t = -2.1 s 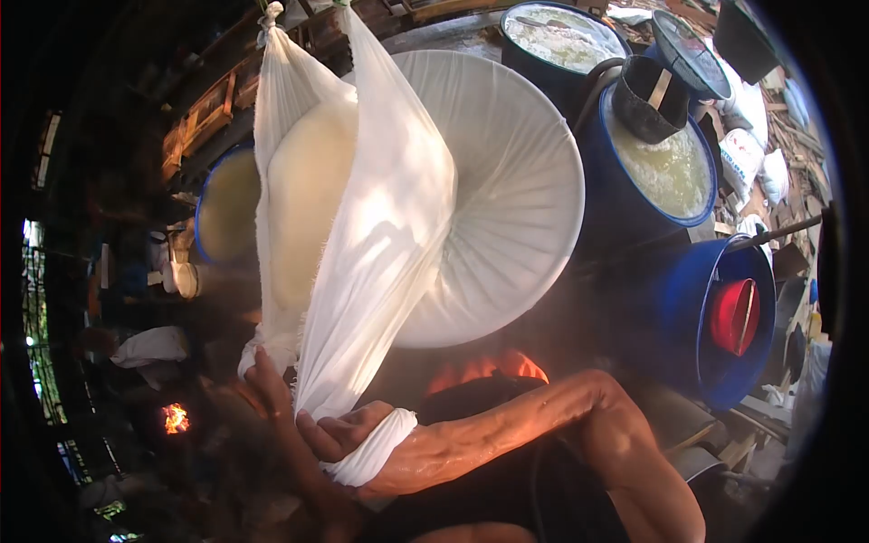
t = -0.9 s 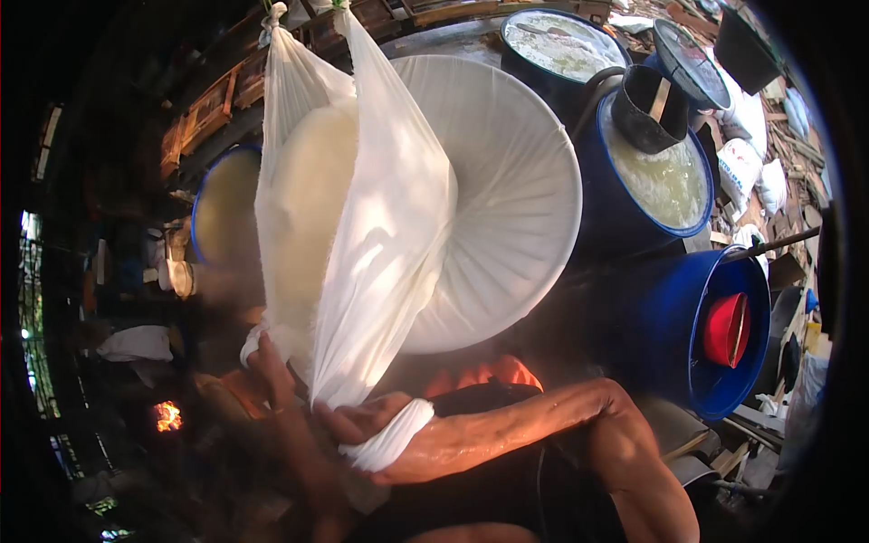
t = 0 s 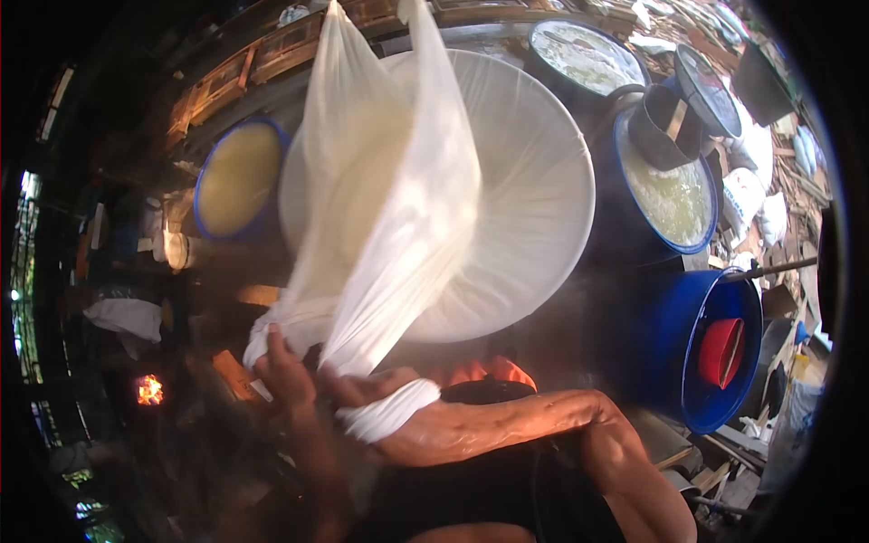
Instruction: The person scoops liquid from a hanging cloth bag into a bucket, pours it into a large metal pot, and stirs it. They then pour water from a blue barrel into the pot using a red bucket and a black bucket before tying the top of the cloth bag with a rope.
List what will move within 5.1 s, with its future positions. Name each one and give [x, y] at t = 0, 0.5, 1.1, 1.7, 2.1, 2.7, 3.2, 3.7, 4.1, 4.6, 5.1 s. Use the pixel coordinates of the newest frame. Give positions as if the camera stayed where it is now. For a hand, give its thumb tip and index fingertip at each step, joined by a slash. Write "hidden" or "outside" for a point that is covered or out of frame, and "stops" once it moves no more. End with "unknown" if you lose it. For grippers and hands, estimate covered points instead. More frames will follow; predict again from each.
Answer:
white straining cloth bag: [387, 204] [462, 140] [376, 200] [501, 138] [438, 171] [462, 142] [453, 178] [429, 166] [515, 141] [357, 204] [501, 157]
left hand: [276, 321]/[291, 323] [464, 243]/[473, 232] [266, 318]/[278, 316] [510, 228]/[519, 221] [313, 300]/[317, 287] [436, 256]/[449, 251] [318, 307]/[321, 291] [354, 286]/[364, 275] [541, 235]/[562, 221] [302, 365]/[306, 364] [492, 289]/[505, 283]
right hand: [370, 424]/[337, 378] [545, 255]/[541, 233] [345, 438]/[320, 403] [574, 244]/[571, 226] [435, 316]/[431, 312] [522, 279]/[518, 247] [440, 312]/[444, 289] [447, 344]/[434, 306] [579, 251]/[576, 236] [317, 444]/[286, 422] [580, 261]/[577, 241]

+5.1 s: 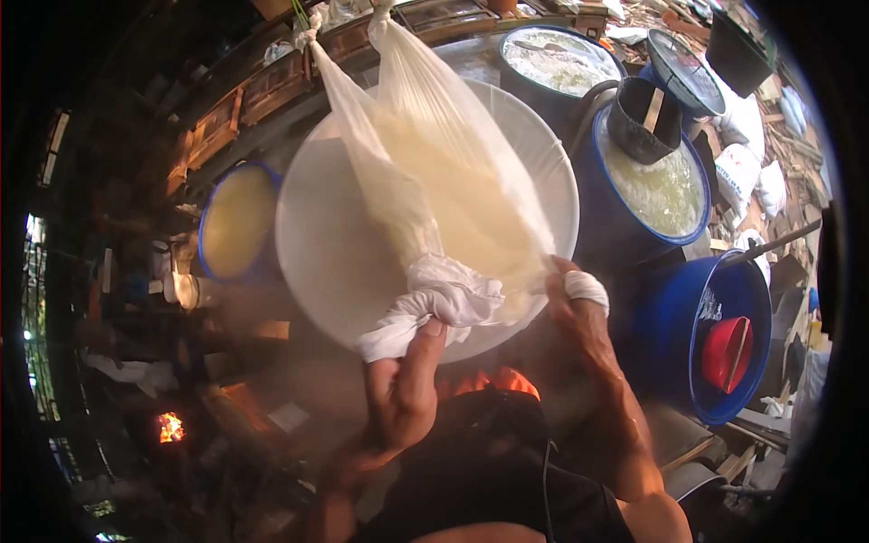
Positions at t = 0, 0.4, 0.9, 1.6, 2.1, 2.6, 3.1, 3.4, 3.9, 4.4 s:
white straining cloth bag: [448, 190] [397, 214] [387, 198] [379, 234] [404, 203] [409, 231] [379, 224] [452, 201] [321, 259] [343, 299]
left hand: [428, 320]/[443, 313] [290, 354]/[290, 342] [329, 325]/[336, 316] [271, 359]/[277, 356] [387, 322]/[397, 315] [274, 363]/[272, 349] [322, 336]/[333, 331] [392, 347]/[406, 320] [237, 358]/[241, 349] [214, 387]/[223, 377]
right hand: [550, 275]/[547, 256] [407, 367]/[405, 355] [433, 361]/[410, 317] [366, 410]/[357, 391] [492, 308]/[484, 281] [442, 340]/[444, 325] [421, 392]/[395, 345] [567, 287]/[560, 270] [345, 429]/[311, 376] [640, 261]/[631, 257]

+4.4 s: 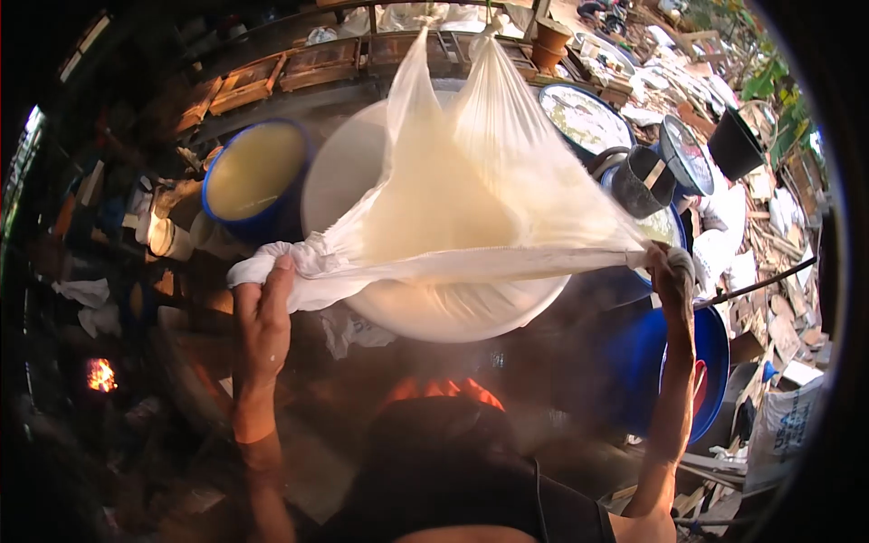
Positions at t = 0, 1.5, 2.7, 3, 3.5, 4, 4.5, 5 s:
white straining cloth bag: [462, 204] [439, 242] [436, 199] [437, 210] [436, 212] [445, 220] [454, 226] [454, 226]
left hand: [279, 257]/[287, 254] [241, 344]/[242, 346] [320, 25]/[314, 24] [300, 36]/[287, 38] [334, 71]/[322, 72] [325, 212]/[317, 211] [276, 236]/[268, 230] [409, 413]/[407, 407]
right hand: [649, 247]/[641, 249] [602, 308]/[606, 303] [584, 32]/[576, 36] [573, 30]/[570, 35] [543, 45]/[554, 50] [557, 333]/[568, 326] [427, 518]/[429, 519] [374, 535]/[379, 536]

